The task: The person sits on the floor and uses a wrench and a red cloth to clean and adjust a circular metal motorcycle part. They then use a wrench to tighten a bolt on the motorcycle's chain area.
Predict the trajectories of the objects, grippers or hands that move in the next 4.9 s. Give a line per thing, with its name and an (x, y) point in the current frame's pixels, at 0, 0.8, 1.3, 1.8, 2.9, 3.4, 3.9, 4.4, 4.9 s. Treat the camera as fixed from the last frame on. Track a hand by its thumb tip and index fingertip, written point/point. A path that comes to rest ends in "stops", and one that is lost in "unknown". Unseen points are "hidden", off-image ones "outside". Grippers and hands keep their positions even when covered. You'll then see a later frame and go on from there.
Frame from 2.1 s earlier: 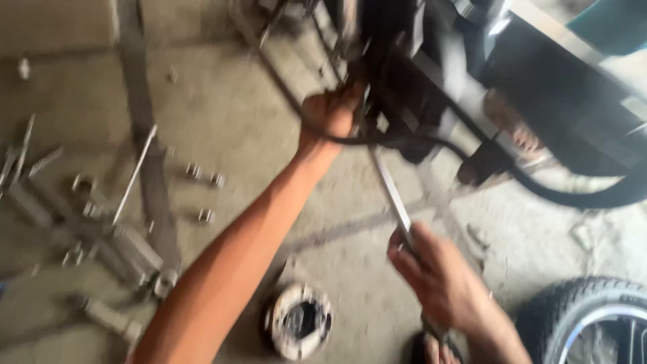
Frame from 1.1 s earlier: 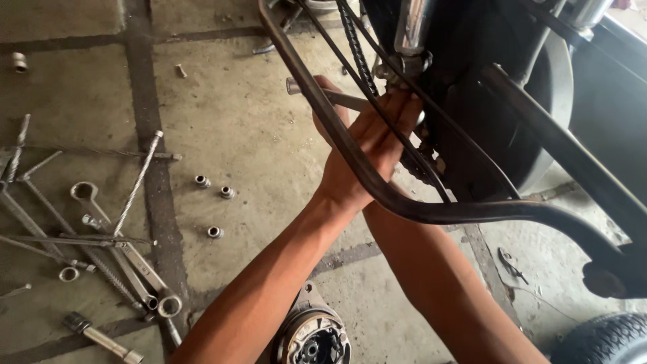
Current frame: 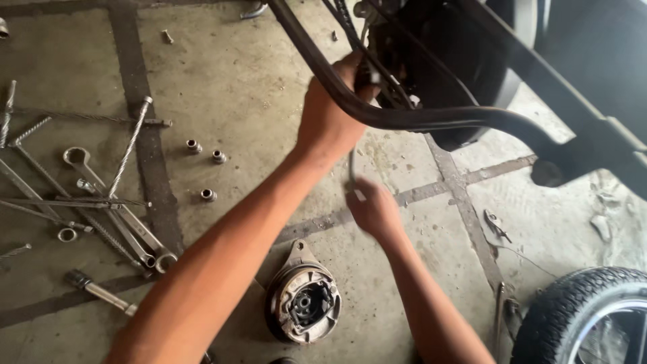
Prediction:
long silver ring wrench: (352, 178) (331, 79) (422, 202) (343, 96) (326, 72) (354, 103) (395, 194) (342, 86) (360, 113)
left hand: (374, 84)/(375, 66) (364, 80)/(387, 40) (393, 68)/(392, 81) (368, 79)/(381, 43) (368, 75)/(390, 43) (370, 89)/(382, 37) (380, 74)/(383, 79) (370, 69)/(385, 33) (378, 80)/(389, 56)
right hand: (343, 185)/(344, 177) (303, 90)/(310, 91) (427, 235)/(419, 234) (310, 97)/(325, 97) (312, 36)/(346, 32) (307, 112)/(314, 115) (391, 225)/(384, 217) (304, 87)/(315, 81) (311, 131)/(313, 133)

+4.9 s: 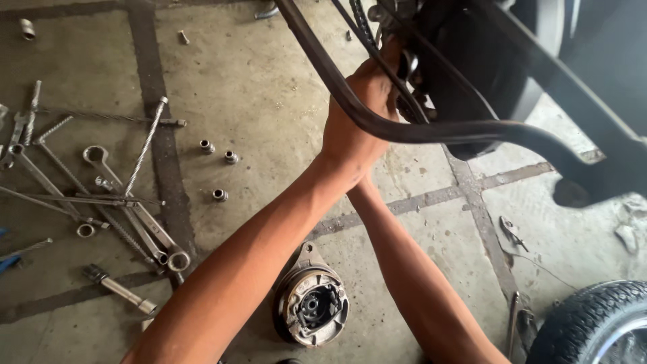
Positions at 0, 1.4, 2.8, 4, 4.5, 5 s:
long silver ring wrench: (374, 116) (360, 87) (366, 104) (395, 166) (370, 154) (374, 113)
left hand: (393, 84)/(405, 60) (376, 73)/(386, 44) (381, 81)/(390, 47) (395, 69)/(390, 67) (382, 82)/(378, 74) (379, 84)/(391, 40)
right hand: (325, 133)/(326, 135) (350, 64)/(361, 52) (325, 83)/(332, 72) (386, 168)/(387, 173) (363, 167)/(369, 162) (333, 113)/(342, 100)

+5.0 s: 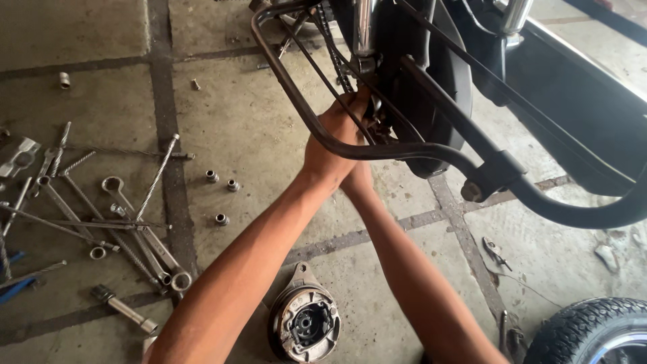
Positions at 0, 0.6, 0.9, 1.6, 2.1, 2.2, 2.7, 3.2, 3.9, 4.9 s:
long silver ring wrench: (359, 147) (360, 186) (347, 134) (326, 102) (345, 123) (341, 134) (390, 203) (324, 111) (381, 203) (428, 209)
left hand: (359, 122)/(366, 87) (361, 124)/(361, 120) (356, 121)/(366, 88) (352, 114)/(374, 93) (358, 119)/(372, 97) (360, 120)/(369, 100) (365, 113)/(354, 105) (357, 112)/(370, 93) (369, 118)/(362, 116) (376, 116)/(368, 131)
right hand: (323, 147)/(331, 136) (357, 205)/(362, 200) (337, 123)/(348, 104) (303, 110)/(311, 105) (309, 108)/(317, 102) (315, 126)/(322, 114) (386, 221)/(388, 220) (328, 104)/(332, 92) (376, 211)/(385, 223) (410, 220)/(410, 232)

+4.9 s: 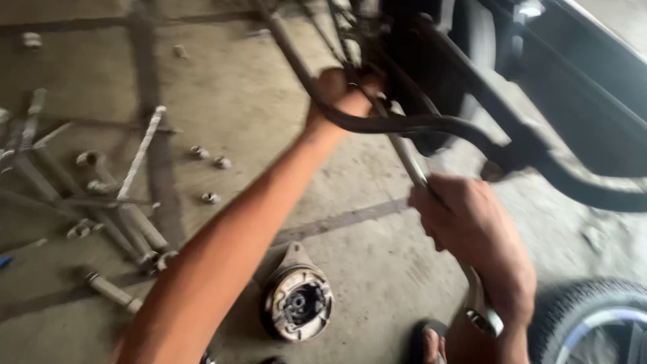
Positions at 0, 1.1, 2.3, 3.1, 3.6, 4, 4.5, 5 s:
long silver ring wrench: (427, 188) (339, 96) (330, 99) (364, 164) (342, 157) (353, 120) (363, 247) (452, 325)
left hand: (378, 87)/(368, 104) (348, 88)/(370, 61) (356, 92)/(366, 63) (373, 86)/(369, 85) (358, 101)/(356, 84) (360, 92)/(368, 64) (350, 81)/(344, 95) (370, 61)/(362, 61)
right hand: (408, 199)/(407, 211) (304, 88)/(309, 74) (328, 81)/(335, 63) (360, 160)/(363, 166) (330, 163)/(336, 159) (309, 121)/(319, 100) (362, 251)/(370, 262) (469, 342)/(482, 341)

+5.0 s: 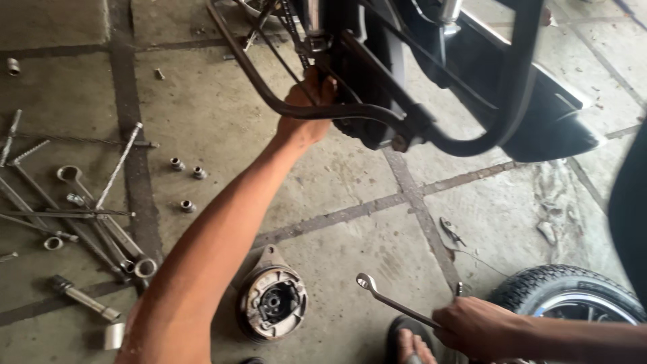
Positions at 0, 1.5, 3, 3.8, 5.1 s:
long silver ring wrench: (425, 320) (280, 80) (309, 147) (381, 178) (335, 228)
left hand: (330, 77)/(325, 77) (293, 90)/(304, 75) (307, 104)/(308, 97) (326, 93)/(323, 89) (324, 82)/(317, 90)
right hand: (441, 333)/(452, 332) (256, 80)/(252, 80) (284, 146)/(290, 142) (358, 171)/(363, 182) (330, 227)/(331, 240)

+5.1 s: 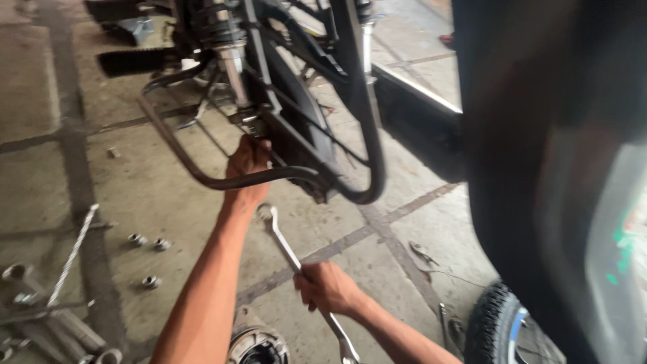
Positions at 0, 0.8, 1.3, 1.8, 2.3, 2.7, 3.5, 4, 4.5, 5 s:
long silver ring wrench: (303, 275) (224, 167) (269, 208) (253, 204) (244, 181) (297, 226) (305, 323) (300, 328) stops
left hand: (266, 141)/(262, 148) (263, 154)/(264, 133) (280, 159)/(280, 162) (266, 168)/(263, 151) (264, 156)/(267, 140) (270, 148)/(271, 153) (276, 134)/(276, 138) (273, 137)/(275, 138) (267, 133)/(279, 148) (271, 122)/(283, 125)
right hand: (297, 276)/(302, 288) (231, 171)/(234, 163) (291, 210)/(291, 212) (245, 207)/(251, 189) (226, 183)/(233, 166) (319, 233)/(323, 238) (313, 303)/(312, 303) (320, 116)/(318, 93) (316, 125)/(305, 111) (331, 122)/(319, 110)

